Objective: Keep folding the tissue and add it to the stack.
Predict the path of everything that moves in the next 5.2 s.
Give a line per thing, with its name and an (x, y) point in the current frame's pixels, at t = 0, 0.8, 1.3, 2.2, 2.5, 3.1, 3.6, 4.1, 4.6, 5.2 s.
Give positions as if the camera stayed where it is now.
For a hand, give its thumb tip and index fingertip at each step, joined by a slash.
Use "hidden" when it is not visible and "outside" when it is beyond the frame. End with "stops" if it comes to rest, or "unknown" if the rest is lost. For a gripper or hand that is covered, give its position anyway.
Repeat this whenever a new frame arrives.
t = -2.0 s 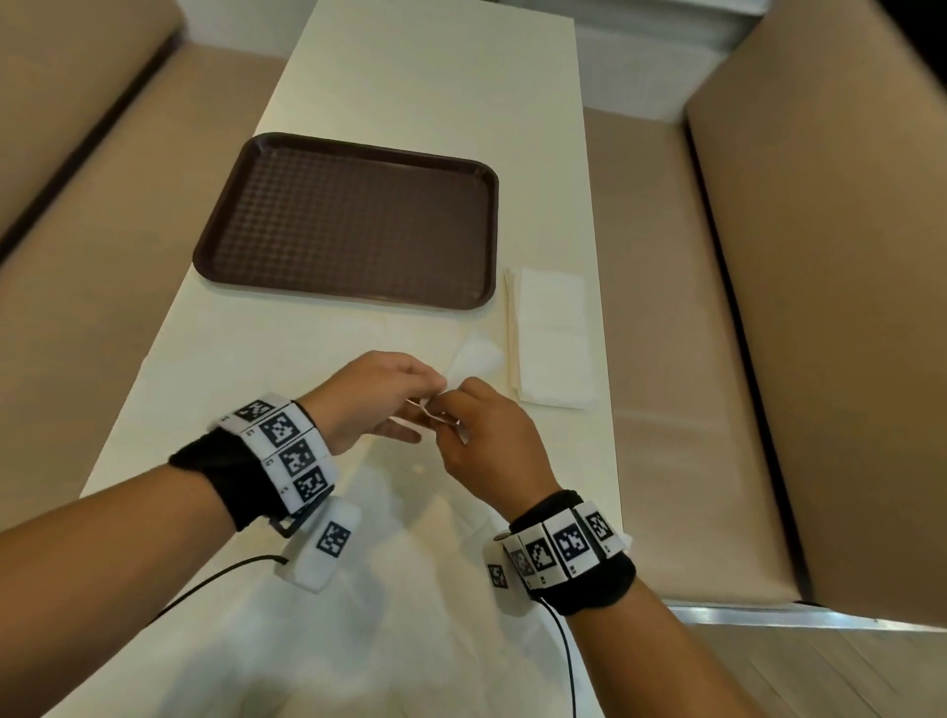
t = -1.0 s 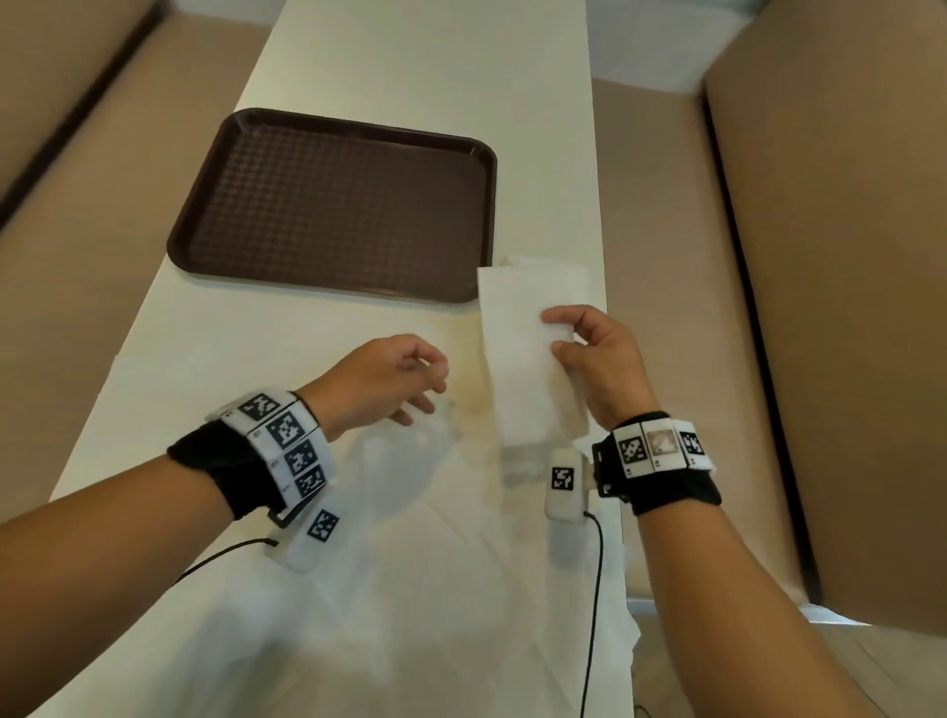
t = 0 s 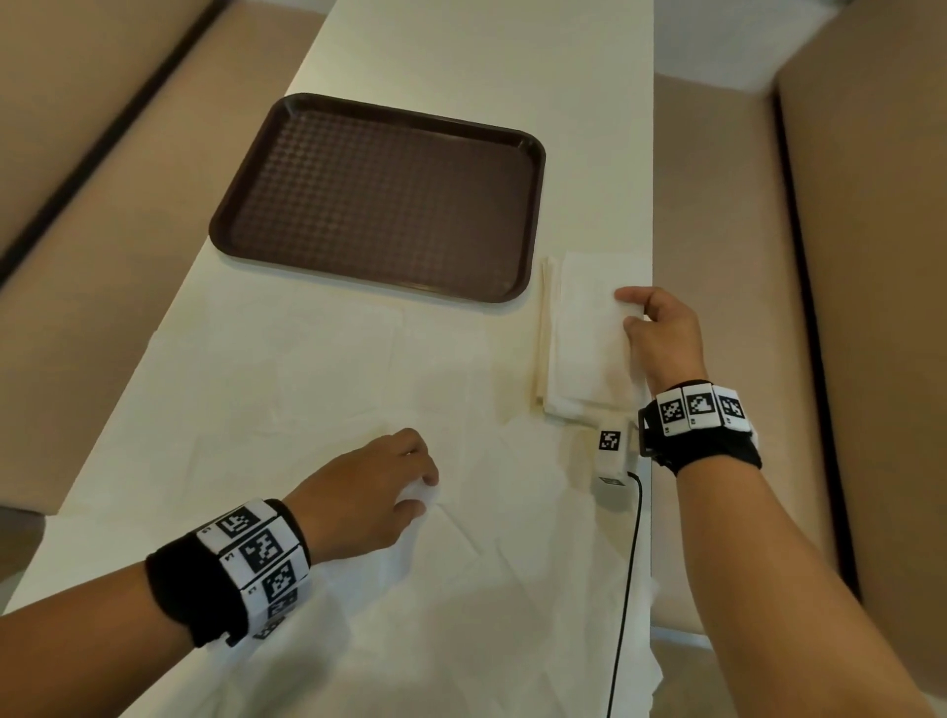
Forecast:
white paper tissue: (598, 332) (582, 316) (590, 321) stops
white paper tissue: hidden hidden hidden (321, 528) (310, 515) (344, 481) (375, 527) (411, 504) (468, 462) (496, 400)
left hand: (426, 498)/(441, 477) (452, 475)/(475, 451) (423, 469)/(431, 464) (315, 481)/(336, 410) (350, 416)/(352, 402) (384, 363)/(380, 346) (421, 425)/(432, 407) (433, 396)/(450, 382) (439, 385)/(476, 386) (460, 454)/(482, 377)
right hand: (632, 328)/(612, 289) (560, 389)/(571, 328) (480, 471)/(484, 447) (449, 493)/(459, 450) (439, 457)/(452, 438) (424, 462)/(440, 425) (471, 443)/(448, 435) (540, 395)/(476, 397) (538, 392)/(502, 393) (525, 395)/(515, 388)

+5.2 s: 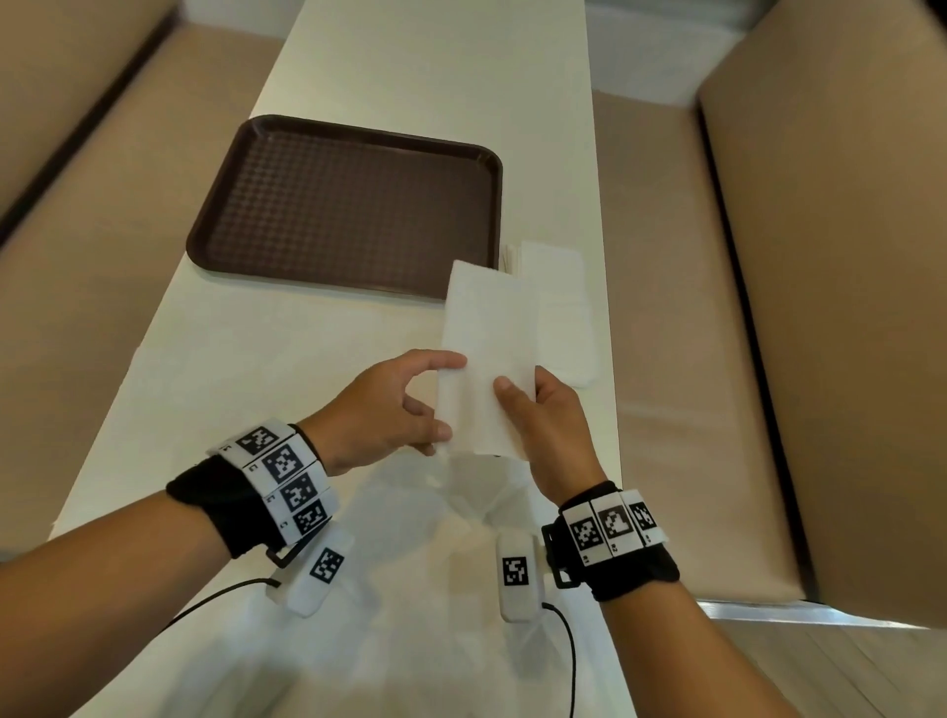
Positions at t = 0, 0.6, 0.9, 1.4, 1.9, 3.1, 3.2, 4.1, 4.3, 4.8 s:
white paper tissue: (488, 360) (565, 305) (565, 300) (566, 299) (564, 311) stops
white paper tissue: hidden hidden hidden hidden hidden (405, 484) (405, 490) (416, 460) (420, 462) (404, 492)
left hand: (450, 432)/(465, 362) (389, 479)/(408, 424) (382, 495)/(399, 463) (474, 555)/(476, 498) (454, 533)/(472, 511) (400, 462)/(404, 435) (404, 469)/(410, 440) (354, 400)/(378, 392) (376, 437)/(399, 403) (376, 433)/(379, 423)
right hand: (504, 376)/(494, 371) (576, 310)/(583, 316) (578, 312)/(589, 331) (556, 323)/(611, 312) (529, 449)/(548, 447) (463, 459)/(454, 432) (469, 435)/(435, 432) (439, 447)/(429, 431) (441, 435)/(425, 439) (446, 455)/(414, 422)

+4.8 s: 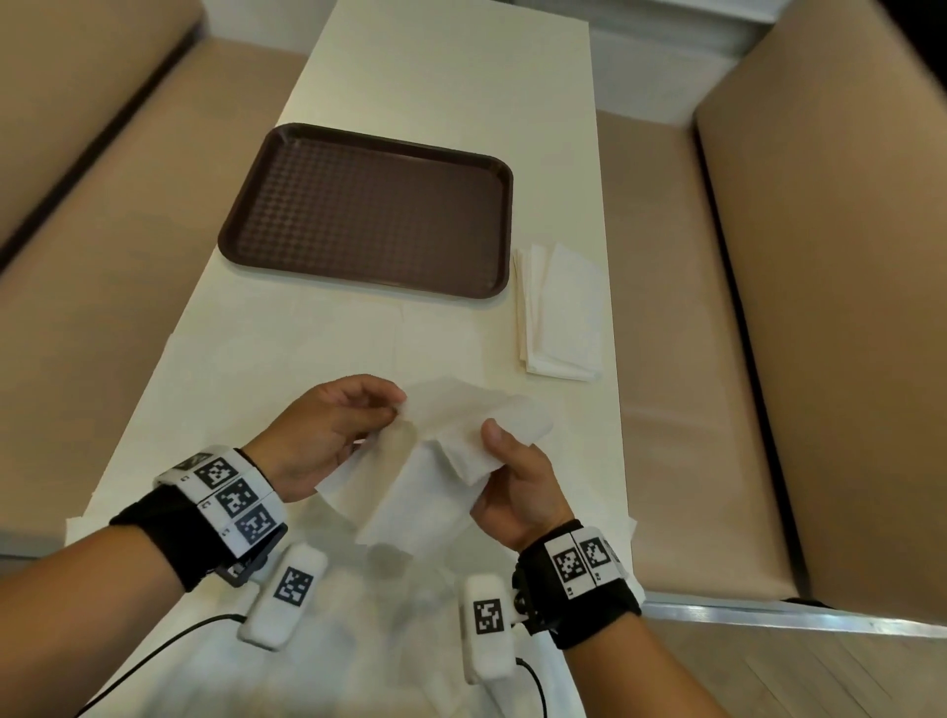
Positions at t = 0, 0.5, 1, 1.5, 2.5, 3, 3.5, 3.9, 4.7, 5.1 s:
white paper tissue: (429, 462) (431, 445) (449, 446) (451, 418) (456, 450) (428, 441) (458, 428) (456, 409) (476, 378) (493, 383)
left hand: (402, 410)/(406, 400) (422, 397)/(452, 411) (413, 413)/(429, 405) (425, 407)/(439, 386) (421, 385)/(434, 382) (428, 363)/(394, 364) (413, 401)/(421, 397) (429, 369)/(444, 361) (448, 376)/(457, 339) (458, 354)/(472, 313)
right hand: (472, 422)/(437, 400) (441, 418)/(429, 406) (442, 443)/(436, 422) (456, 418)/(459, 393) (464, 432)/(442, 410) (435, 427)/(426, 420) (463, 406)/(448, 410) (473, 385)/(456, 383) (486, 383)/(472, 379) (517, 358)/(500, 358)

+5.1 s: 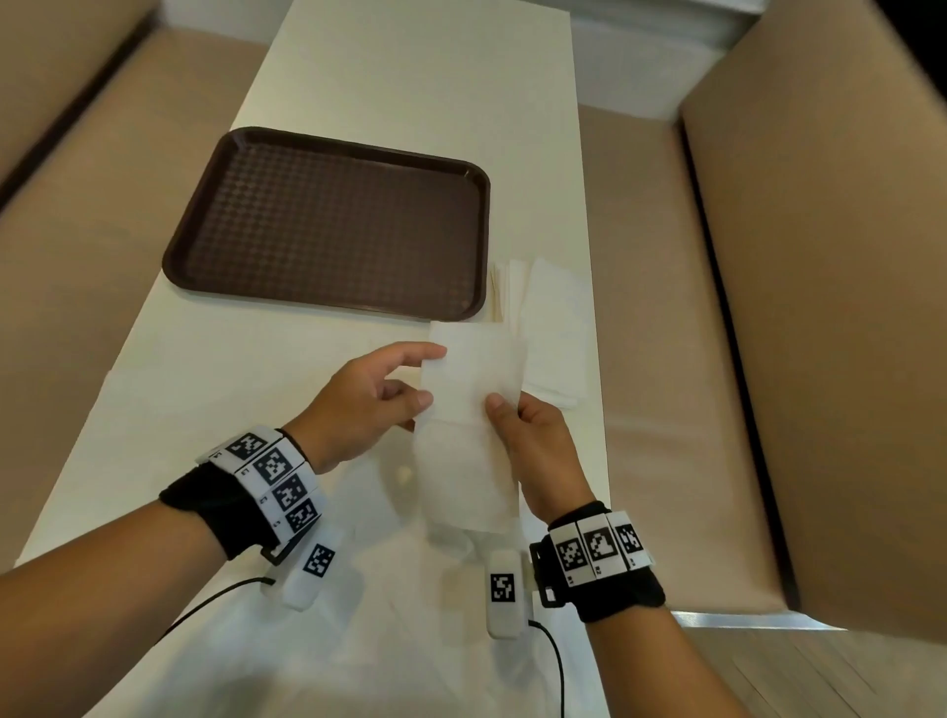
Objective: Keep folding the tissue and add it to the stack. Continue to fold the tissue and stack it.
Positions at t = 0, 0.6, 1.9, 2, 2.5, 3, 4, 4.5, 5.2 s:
white paper tissue: (468, 425) (463, 429) (468, 408) (469, 406) (511, 398) (563, 327) (542, 322) (541, 341) (541, 341)
left hand: (428, 395)/(443, 349) (424, 344)/(421, 340) (423, 381)/(437, 353) (424, 384)/(437, 333) (467, 392)/(479, 309) (412, 418)/(431, 385) (522, 340)/(511, 300) (508, 392)/(494, 363) (400, 567)/(412, 497)
right hand: (494, 395)/(475, 393) (484, 395)/(491, 439) (489, 418)/(475, 414) (489, 421)/(475, 417) (522, 383)/(515, 371) (575, 314)/(574, 320) (556, 323)/(573, 311) (565, 375)/(579, 370) (534, 490)/(532, 485)

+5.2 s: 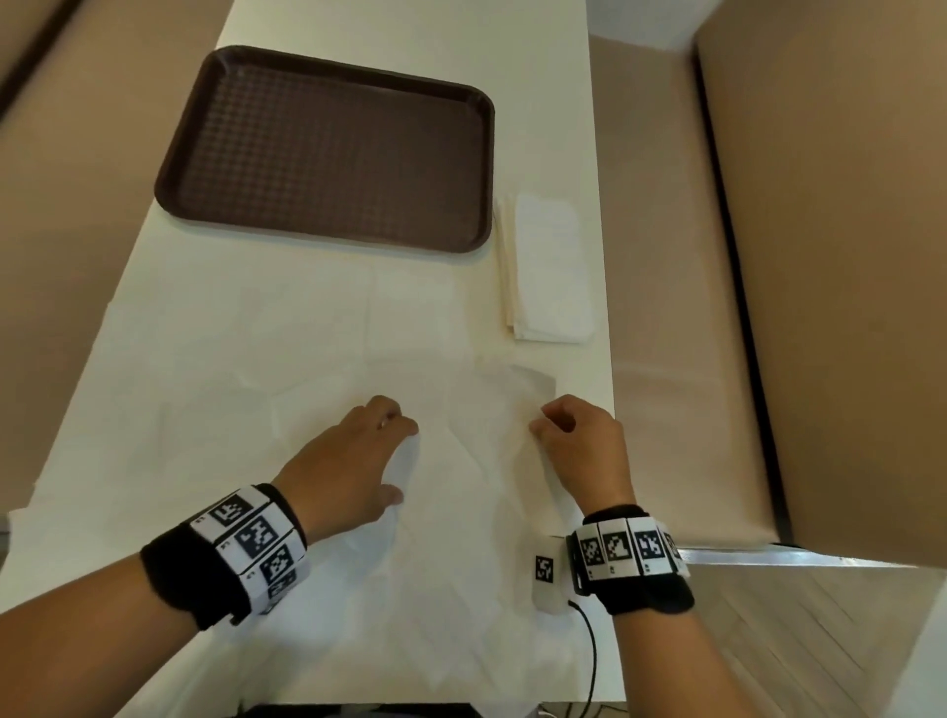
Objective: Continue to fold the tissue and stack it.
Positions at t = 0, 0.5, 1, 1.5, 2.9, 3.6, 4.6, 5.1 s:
white paper tissue: (481, 444) (471, 442) (430, 468) (368, 433) (415, 470) (496, 330) (560, 257) (548, 251)
left hand: (409, 489)/(419, 425) (397, 471)/(389, 382) (403, 436)/(408, 324) (349, 375)/(363, 354) (322, 420)/(348, 425) (458, 352)/(494, 283) (458, 357)/(466, 330) (449, 398)/(462, 360)
right hand: (540, 418)/(538, 413) (534, 393)/(523, 393) (470, 408)/(455, 406) (453, 396)/(456, 385) (432, 404)/(426, 417) (518, 330)/(511, 316) (574, 258)/(570, 260) (560, 245)/(569, 250)

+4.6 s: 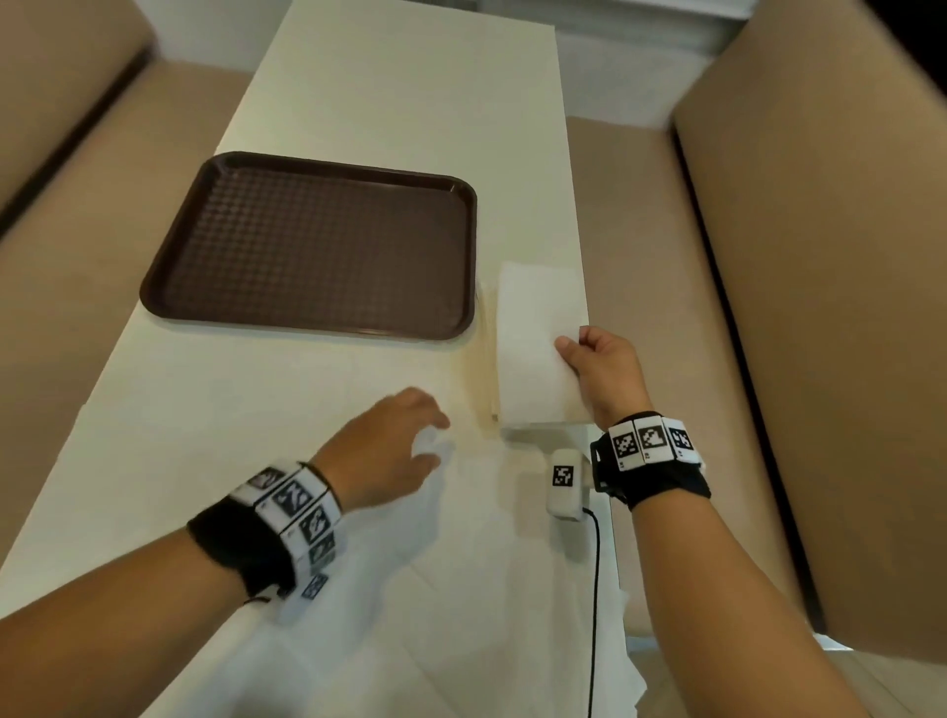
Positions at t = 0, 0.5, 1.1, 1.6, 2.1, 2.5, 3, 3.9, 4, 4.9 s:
white paper tissue: (542, 345) (531, 335) (524, 340) (517, 362) stops
white paper tissue: hidden hidden hidden (422, 551) (385, 556) (313, 522) (364, 520) (398, 556) (399, 555) (483, 436)
left hand: (439, 453)/(449, 422) (430, 498)/(445, 454) (439, 512)/(477, 465) (437, 472)/(446, 477) (385, 434)/(414, 432) (295, 398)/(317, 434) (317, 439)/(329, 428) (405, 535)/(401, 493) (398, 528)/(402, 496) (450, 434)/(469, 401)
right hand: (558, 342)/(554, 343) (546, 326)/(555, 330) (518, 360)/(520, 337) (470, 480)/(473, 480) (453, 479)/(432, 480) (441, 446)/(396, 470) (424, 453)/(391, 451) (399, 467)/(440, 400) (408, 469)/(464, 399) (501, 423)/(495, 407)

